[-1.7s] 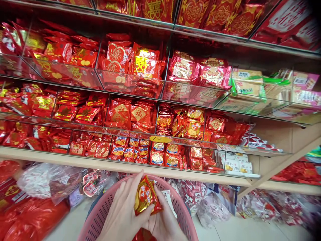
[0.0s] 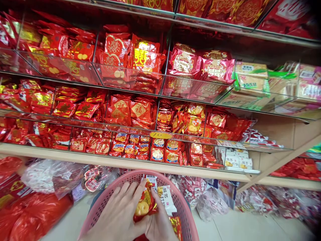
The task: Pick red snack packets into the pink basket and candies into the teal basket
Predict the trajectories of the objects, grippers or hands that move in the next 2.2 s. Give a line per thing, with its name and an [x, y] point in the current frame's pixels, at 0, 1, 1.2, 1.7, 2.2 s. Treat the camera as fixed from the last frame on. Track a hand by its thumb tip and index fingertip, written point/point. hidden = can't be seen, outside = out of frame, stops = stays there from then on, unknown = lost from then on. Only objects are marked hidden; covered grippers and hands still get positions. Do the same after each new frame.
bunch of red and gold snack packets: [144, 204] [141, 207] [141, 202] [138, 201] [148, 200]
left hand: [145, 215]/[145, 181] [143, 221]/[146, 184] [140, 213]/[140, 180] [136, 201]/[133, 171] [152, 206]/[146, 177]

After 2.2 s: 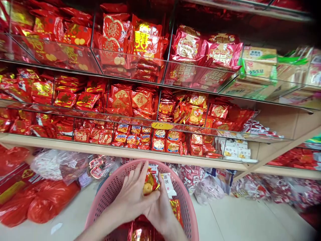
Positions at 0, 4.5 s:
bunch of red and gold snack packets: [150, 184] [175, 239]
left hand: [154, 189]/[148, 165] outside
right hand: [158, 175]/[137, 178] [179, 228]/[171, 219]

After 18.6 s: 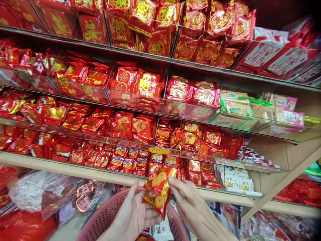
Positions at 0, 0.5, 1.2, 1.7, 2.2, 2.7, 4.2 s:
bunch of red and gold snack packets: [156, 199] [153, 200] [153, 213] [150, 233] outside outside outside
left hand: [142, 180]/[158, 188] [142, 186]/[156, 186] [152, 208]/[150, 200] [145, 233]/[146, 225] [98, 231]/[104, 219] [101, 232]/[107, 223] outside
right hand: [183, 198]/[170, 184] [183, 221]/[164, 207] [153, 231]/[156, 188] outside/[150, 205] outside outside outside

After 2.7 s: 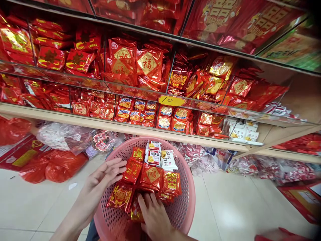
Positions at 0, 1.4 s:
left hand: [117, 167]/[121, 160] [146, 234]/[145, 232]
right hand: [141, 226]/[138, 195] [146, 217]/[145, 211]

